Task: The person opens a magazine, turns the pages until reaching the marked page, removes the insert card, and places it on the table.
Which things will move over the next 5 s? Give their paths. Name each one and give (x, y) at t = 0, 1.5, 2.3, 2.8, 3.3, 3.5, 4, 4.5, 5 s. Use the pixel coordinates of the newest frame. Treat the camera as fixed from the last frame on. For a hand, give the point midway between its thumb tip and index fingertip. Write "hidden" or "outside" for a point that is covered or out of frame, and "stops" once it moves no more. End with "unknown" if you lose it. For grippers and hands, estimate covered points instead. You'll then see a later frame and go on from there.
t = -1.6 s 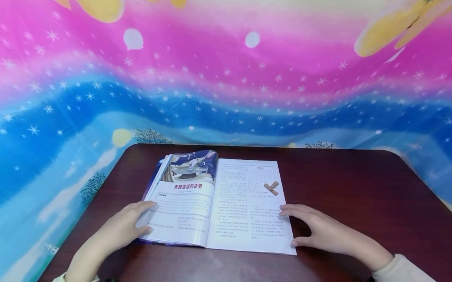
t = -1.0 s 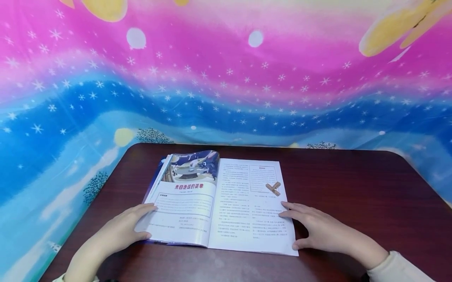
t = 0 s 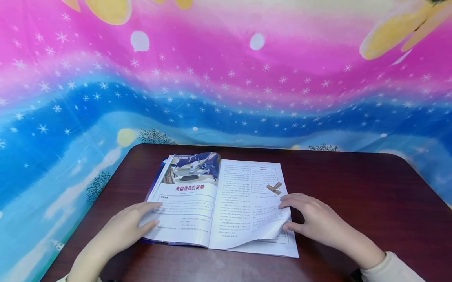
left hand: (163, 215) (220, 204) (250, 209) (243, 203) (205, 184) (193, 185) (162, 192) (150, 205) (149, 216)
right hand: (284, 219) (268, 202) (256, 198) (254, 195) (263, 192) (269, 194) (278, 210) (287, 216) (288, 225)

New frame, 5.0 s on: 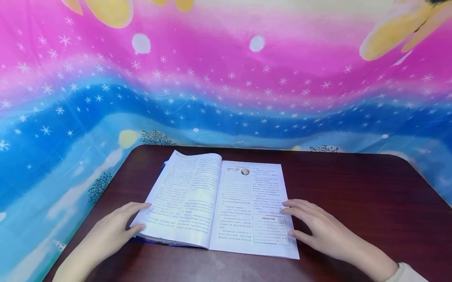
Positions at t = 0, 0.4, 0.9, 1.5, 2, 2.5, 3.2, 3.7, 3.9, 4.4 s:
left hand: (150, 217) (153, 220) (155, 222) (155, 223) (155, 222) (171, 210) (207, 204) (239, 203) (244, 206) (248, 203)
right hand: (288, 226) (286, 233) (286, 235) (286, 232) (285, 227) (279, 214) (267, 202) (261, 198) (255, 195) (251, 196)

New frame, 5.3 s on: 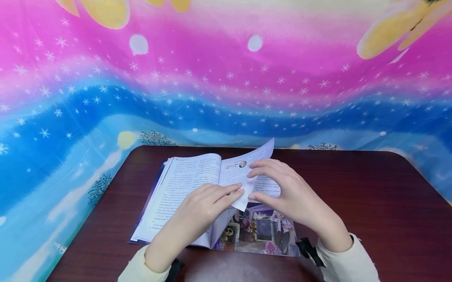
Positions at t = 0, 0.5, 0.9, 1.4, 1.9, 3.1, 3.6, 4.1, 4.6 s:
left hand: (238, 198) (206, 191) (180, 191) (164, 200) (157, 207) (153, 220) (154, 222) (154, 223) (164, 217)
right hand: (252, 188) (268, 185) (277, 200) (281, 214) (287, 223) (288, 231) (288, 231) (287, 228) (284, 219)

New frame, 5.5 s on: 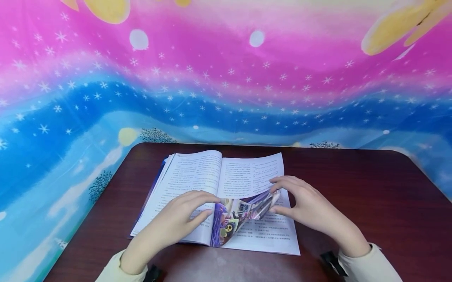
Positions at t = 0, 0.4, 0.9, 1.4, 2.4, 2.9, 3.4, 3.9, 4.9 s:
left hand: (219, 207) (244, 206) (250, 203) (246, 202) (223, 194) (198, 197) (177, 198) (162, 203) (153, 215)
right hand: (273, 203) (265, 198) (254, 194) (251, 193) (265, 183) (275, 192) (283, 204) (290, 218) (292, 233)

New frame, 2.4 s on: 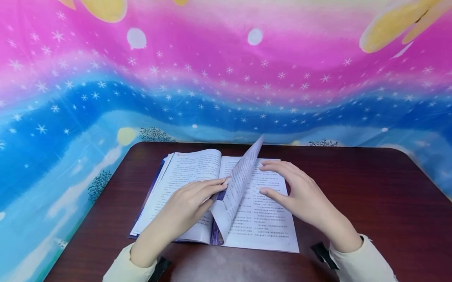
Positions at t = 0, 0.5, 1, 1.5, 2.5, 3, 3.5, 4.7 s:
left hand: (222, 193) (197, 196) (176, 197) (161, 203) (153, 214) (154, 215) (168, 206) (228, 202)
right hand: (264, 181) (274, 190) (282, 202) (289, 217) (292, 231) (290, 228) (285, 217) (266, 197)

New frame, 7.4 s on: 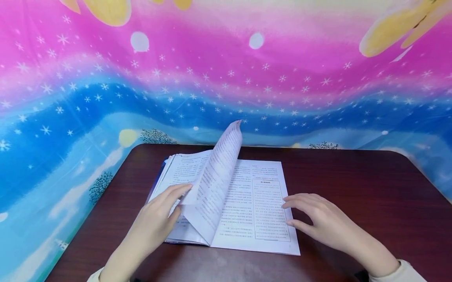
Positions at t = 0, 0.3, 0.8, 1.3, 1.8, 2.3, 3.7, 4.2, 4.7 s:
left hand: (187, 196) (173, 196) (158, 204) (152, 211) (157, 214) (173, 217) (186, 209) (221, 203) (247, 206)
right hand: (288, 218) (291, 222) (293, 226) (291, 226) (290, 227) (290, 234) (276, 208) (270, 199) (264, 195)

